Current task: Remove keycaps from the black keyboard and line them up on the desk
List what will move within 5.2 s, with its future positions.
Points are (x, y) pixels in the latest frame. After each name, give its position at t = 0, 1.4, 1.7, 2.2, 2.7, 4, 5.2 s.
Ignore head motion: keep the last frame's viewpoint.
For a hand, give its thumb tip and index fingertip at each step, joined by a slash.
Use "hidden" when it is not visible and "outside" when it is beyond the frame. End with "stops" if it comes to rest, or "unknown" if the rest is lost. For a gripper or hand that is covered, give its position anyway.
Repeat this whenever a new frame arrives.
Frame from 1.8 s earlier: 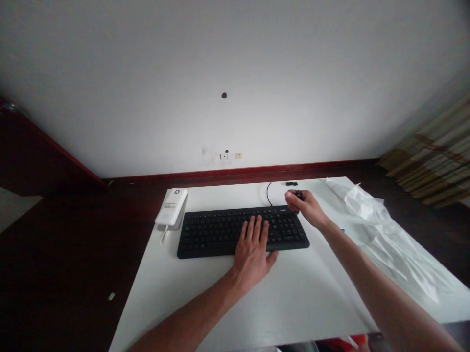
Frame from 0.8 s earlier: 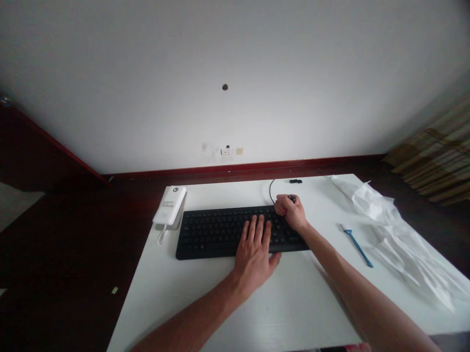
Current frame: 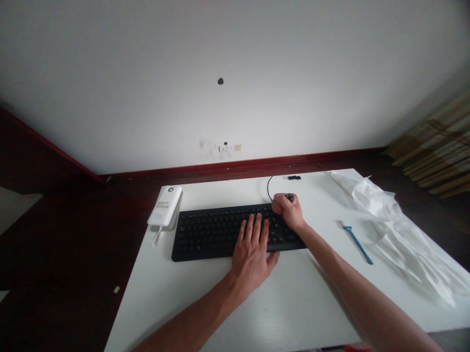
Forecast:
black keycap puller tool: (289, 198) (305, 174) (297, 174) (301, 194) (296, 205) (303, 212) (297, 221)
black keycap: (290, 178) (290, 178) (291, 178) (288, 203) (288, 215) (288, 222) hidden
right hand: (273, 197)/(282, 211) (297, 178)/(293, 170) (293, 180)/(285, 172) (287, 201)/(287, 198) (286, 211)/(285, 209) (291, 214)/(284, 210) (302, 221)/(285, 211)

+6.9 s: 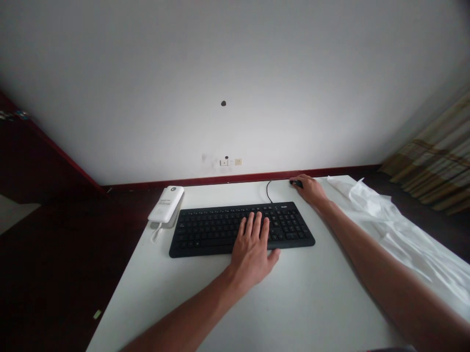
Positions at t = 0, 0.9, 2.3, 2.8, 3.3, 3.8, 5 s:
black keycap puller tool: (300, 184) (308, 196) (298, 203) (301, 205) (303, 206) (303, 207) hidden
black keycap: (292, 182) (295, 197) (294, 211) (293, 214) (293, 213) (293, 212) hidden
right hand: (294, 183)/(289, 180) (297, 200)/(293, 197) (292, 210)/(291, 210) (294, 212)/(287, 209) stops

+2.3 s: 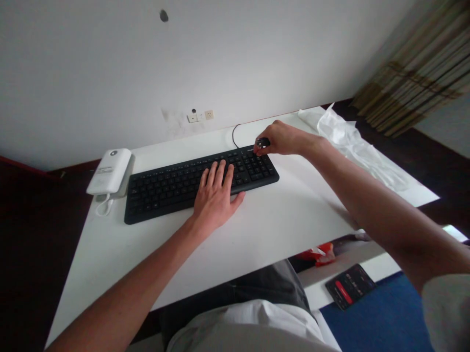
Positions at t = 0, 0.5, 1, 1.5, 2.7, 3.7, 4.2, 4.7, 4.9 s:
black keycap puller tool: (264, 143) (266, 144) (268, 145) (268, 145) hidden (276, 132) (277, 133) (276, 135) (275, 139)
black keycap: (263, 120) (263, 120) (263, 120) (263, 120) (263, 120) (266, 133) (268, 138) (259, 147) (260, 150)

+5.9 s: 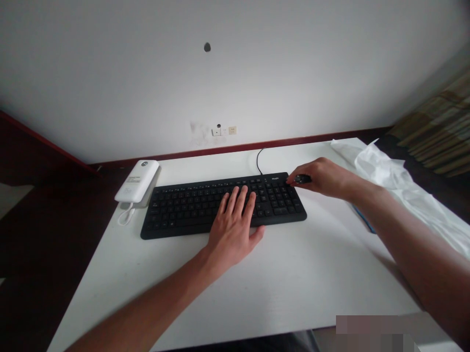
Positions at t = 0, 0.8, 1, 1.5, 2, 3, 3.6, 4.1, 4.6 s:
black keyboard: (223, 204) (223, 204) (223, 204) (223, 204) (223, 204) (226, 207) (262, 217) (269, 220) (269, 220)
black keycap puller tool: (303, 179) (294, 188) (294, 185) (330, 191) (344, 194) (377, 199) (377, 199) (377, 199) (357, 169)
right hand: (293, 182)/(289, 185) (294, 189)/(289, 188) (293, 185)/(288, 186) (323, 193)/(310, 181) unknown

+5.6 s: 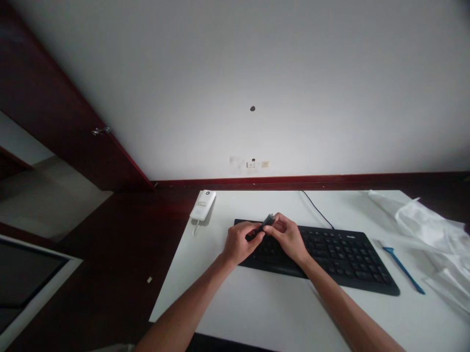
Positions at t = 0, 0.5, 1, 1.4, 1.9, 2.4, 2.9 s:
black keycap puller tool: (261, 228) (262, 226) (266, 224) (269, 224) (276, 220) (268, 222) (268, 222)
left hand: (261, 232)/(263, 227) (259, 232)/(262, 232) (257, 232)/(260, 233) (251, 228)/(255, 214) (260, 232)/(261, 220) (257, 229)/(256, 220) (257, 229)/(257, 220)
right hand: (265, 229)/(274, 227) (263, 232)/(270, 229) (261, 234)/(270, 231) (263, 228)/(274, 230) (284, 211)/(285, 216) (277, 215)/(277, 219) (276, 215)/(277, 219)

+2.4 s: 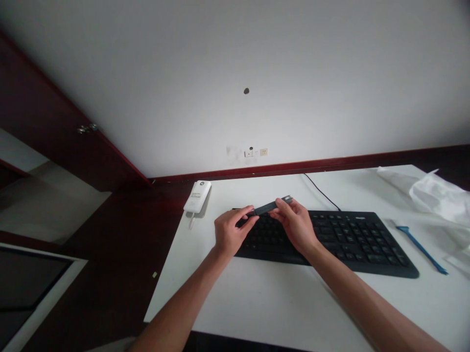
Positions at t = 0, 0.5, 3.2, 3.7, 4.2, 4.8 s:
black keycap puller tool: (267, 207) (266, 207) (261, 193) (259, 192) (251, 196) (246, 200)
left hand: (255, 217)/(253, 207) (255, 217)/(255, 207) (292, 271)/(264, 281) (225, 194)/(223, 200) (231, 211)/(237, 202) (234, 217)/(238, 209)
right hand: (277, 199)/(277, 204) (276, 199)/(277, 205) (247, 194)/(249, 192) (245, 196)/(246, 195) (243, 204)/(241, 203) (240, 207)/(239, 207)

